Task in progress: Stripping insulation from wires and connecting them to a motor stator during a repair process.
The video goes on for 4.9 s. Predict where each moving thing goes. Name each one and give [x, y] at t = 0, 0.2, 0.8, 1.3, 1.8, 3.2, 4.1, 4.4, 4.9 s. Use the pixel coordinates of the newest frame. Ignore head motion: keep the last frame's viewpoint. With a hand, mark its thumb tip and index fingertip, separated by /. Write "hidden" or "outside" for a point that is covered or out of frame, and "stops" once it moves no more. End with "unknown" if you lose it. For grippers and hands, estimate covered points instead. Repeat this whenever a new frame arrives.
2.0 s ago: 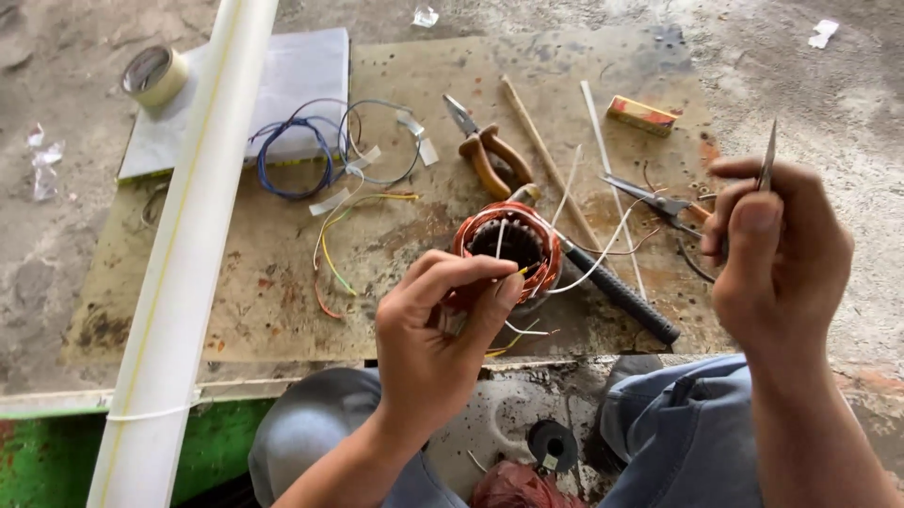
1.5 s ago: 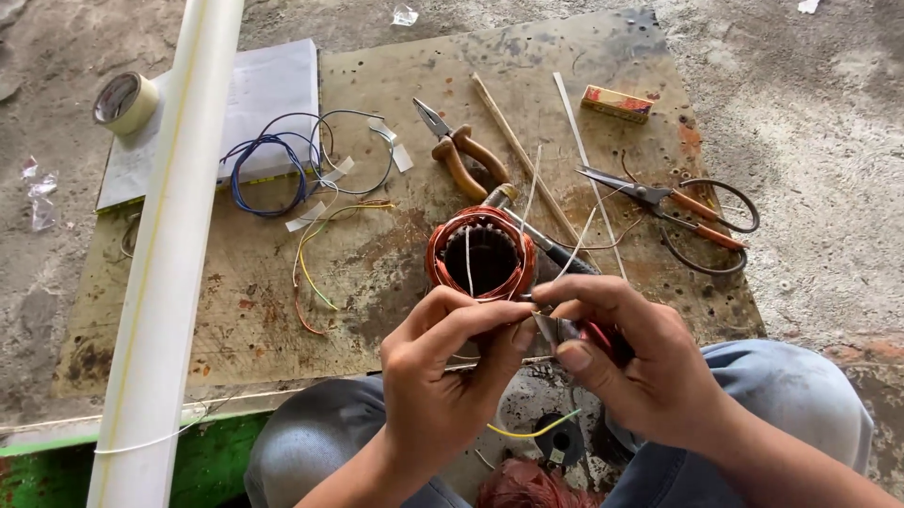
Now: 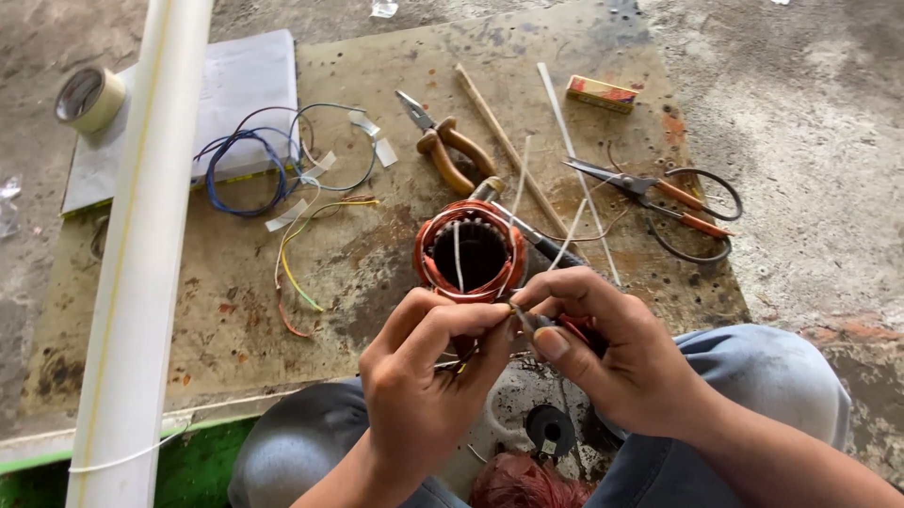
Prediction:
red utility knife: [576, 329] [585, 324] [608, 338] [603, 337] [572, 332] [586, 328] [588, 319] [579, 336] [571, 336]
yellow wire with green tip: [511, 306] [516, 306] hidden hidden hidden [500, 467] [452, 492] outside [414, 505]
left hand: [509, 316]/[501, 313] [515, 317]/[507, 314] [507, 313]/[502, 326] [548, 307]/[539, 306] [523, 335]/[514, 328] [516, 331]/[512, 316] [509, 334]/[513, 320] [506, 337]/[512, 320] [508, 329]/[514, 319]
right hand: [542, 337]/[523, 304] [552, 325]/[519, 305] [572, 342]/[533, 309] [565, 344]/[533, 305] [554, 337]/[524, 313] [562, 325]/[525, 307] [576, 322]/[542, 305] [556, 350]/[540, 312] [558, 346]/[540, 309]

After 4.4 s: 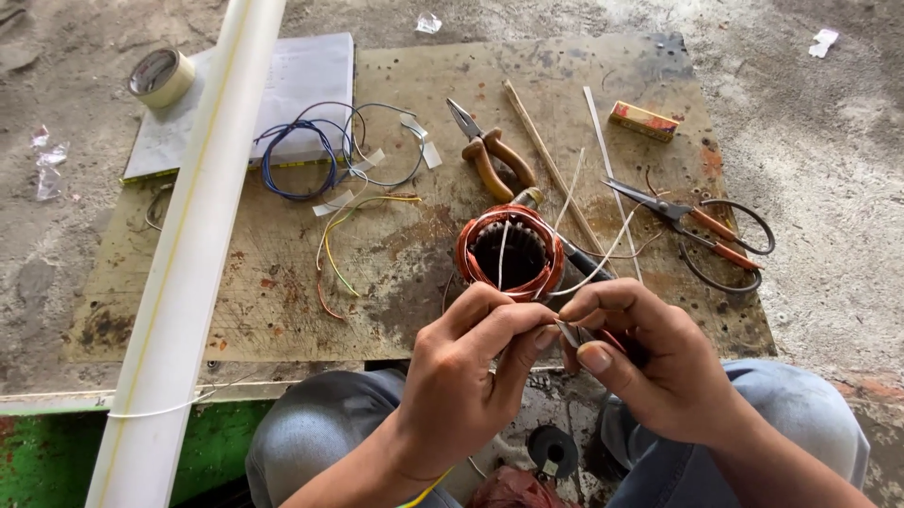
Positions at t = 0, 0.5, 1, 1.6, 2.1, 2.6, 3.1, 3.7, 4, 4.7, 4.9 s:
red utility knife: [610, 341] [603, 342] [623, 321] [610, 339] [619, 344] [612, 336] [610, 329] [614, 324] [609, 333] [617, 340] [650, 337]
yellow wire with green tip: [431, 487] [446, 476] [444, 479] [436, 487] [424, 484] [422, 483] [416, 483] [431, 482] [433, 481] [428, 487] [542, 308]
left hand: [546, 330]/[552, 316] [547, 324]/[554, 315] [548, 326]/[549, 312] [542, 329]/[549, 314] [544, 328]/[552, 317] [544, 327]/[552, 317] [543, 326]/[550, 316] [536, 320]/[545, 318] [535, 323]/[543, 322] [536, 318]/[541, 315] [527, 313]/[531, 304]
right hand: [588, 352]/[572, 316] [590, 348]/[572, 314] [612, 323]/[578, 293] [588, 350]/[570, 305] [586, 355]/[567, 298] [591, 345]/[567, 316] [589, 342]/[569, 315] [608, 320]/[564, 305] [579, 345]/[561, 312] [589, 349]/[566, 295] [641, 289]/[610, 274]

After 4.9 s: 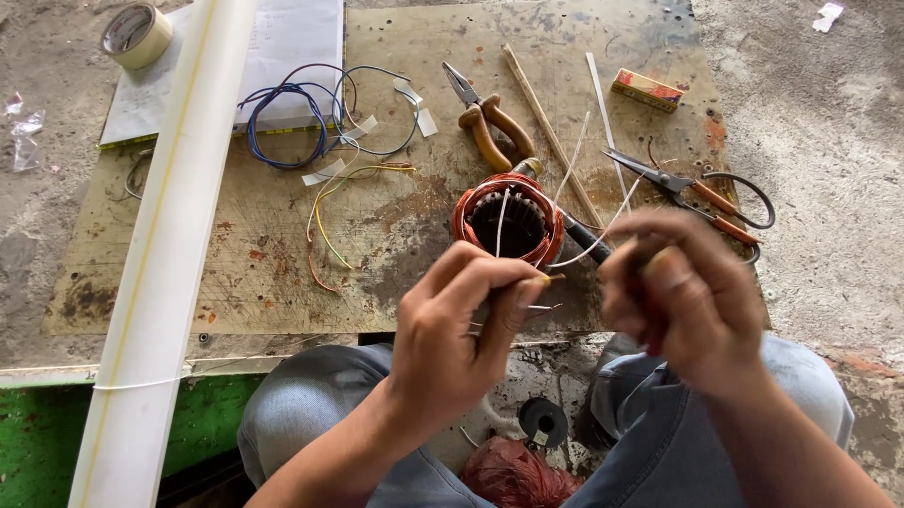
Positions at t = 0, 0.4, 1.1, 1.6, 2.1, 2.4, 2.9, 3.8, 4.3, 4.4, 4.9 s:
red utility knife: [650, 310] [649, 209] [656, 243] stops
yellow wire with green tip: [544, 279] [443, 341] [480, 494] outside outside outside outside [424, 438] [490, 369] [481, 367] [317, 323]
left hand: [529, 284]/[532, 275] [454, 233]/[457, 223] [477, 387]/[489, 392] [476, 412]/[495, 417] [472, 419]/[490, 424] [471, 418]/[492, 423] [472, 413]/[491, 420] [363, 329]/[402, 326] [479, 310]/[497, 288] [471, 282]/[484, 267] [315, 116]/[345, 119]
right hand: [645, 260]/[613, 245] [606, 218]/[623, 181] [634, 346]/[621, 372] [599, 412]/[586, 445] [608, 412]/[593, 440] [607, 411]/[590, 439] [599, 411]/[586, 440] [731, 321]/[701, 343] [503, 387]/[515, 355] [493, 394]/[500, 341] [621, 331]/[604, 326]

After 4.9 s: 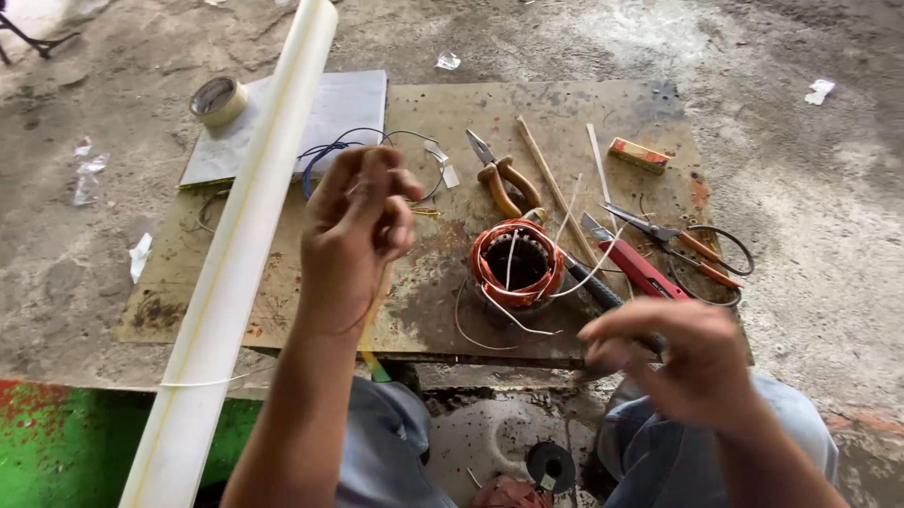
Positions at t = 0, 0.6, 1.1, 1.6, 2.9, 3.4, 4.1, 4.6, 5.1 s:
yellow wire with green tip: [371, 322] [459, 326] [459, 343] [463, 339] [460, 340] hidden hidden [460, 319] [462, 326]
left hand: [384, 172]/[404, 174] [488, 237]/[493, 228] [477, 247]/[461, 278] [484, 245]/[481, 257] [494, 252]/[496, 251] [505, 240]/[505, 240] [492, 280]/[501, 285] [484, 222]/[490, 214] [499, 233]/[503, 217]
right hand: [608, 342]/[594, 338] [647, 235]/[641, 231] unknown

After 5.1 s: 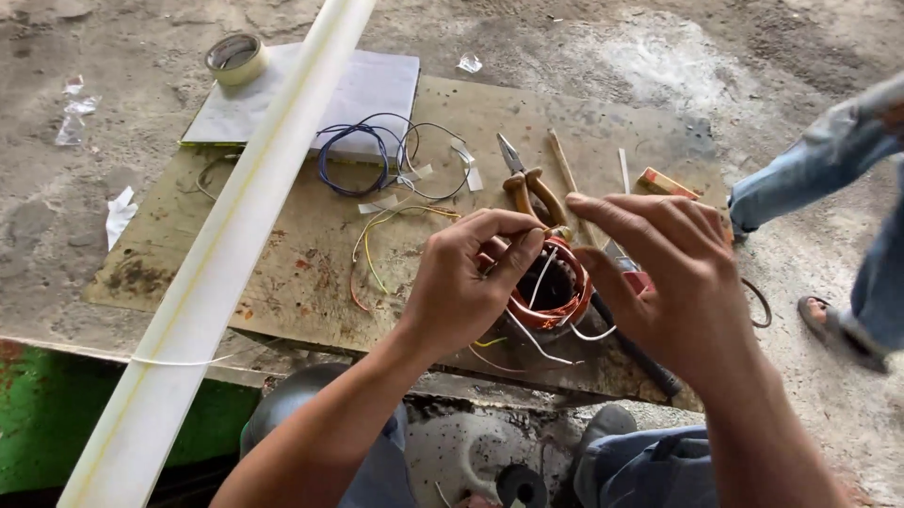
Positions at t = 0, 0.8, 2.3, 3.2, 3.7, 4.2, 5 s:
yellow wire with green tip: [483, 343] [494, 343] [582, 283] [585, 285] stops
left hand: [539, 248]/[544, 232] [551, 260]/[553, 242] [572, 297]/[581, 275] [574, 294]/[580, 280] [578, 298]/[588, 281] [576, 282]/[584, 266] [573, 287]/[582, 275]
right hand: [580, 252]/[578, 206] [571, 254]/[570, 225] [602, 276]/[603, 264] [588, 293]/[598, 286] [600, 290]/[595, 277] [584, 292]/[597, 290] [608, 291]/[626, 278]

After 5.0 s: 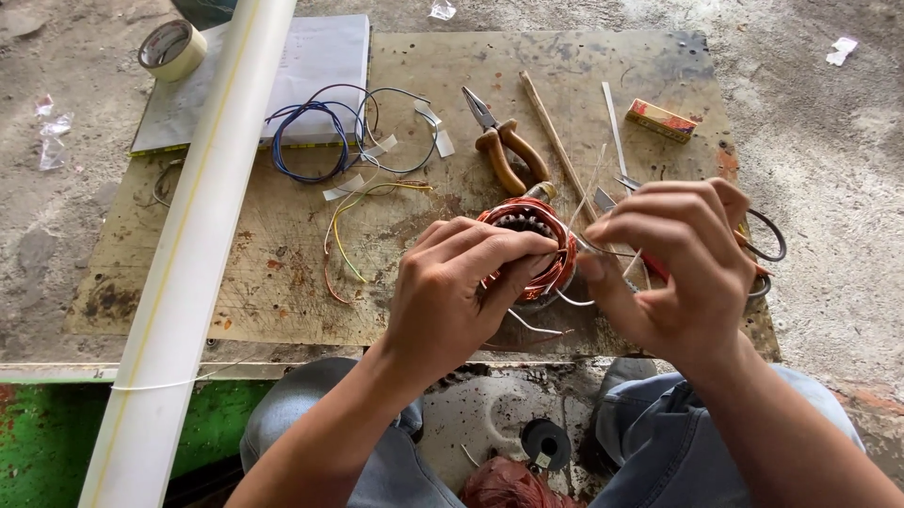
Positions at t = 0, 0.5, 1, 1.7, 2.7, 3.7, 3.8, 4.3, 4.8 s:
right hand: [581, 257]/[600, 239] [566, 260]/[565, 255] [562, 265]/[577, 253] [546, 246]/[559, 244] [581, 245]/[583, 238] [585, 229]/[594, 219] [577, 232]/[579, 217] [580, 233]/[564, 243] [560, 257]/[563, 245]

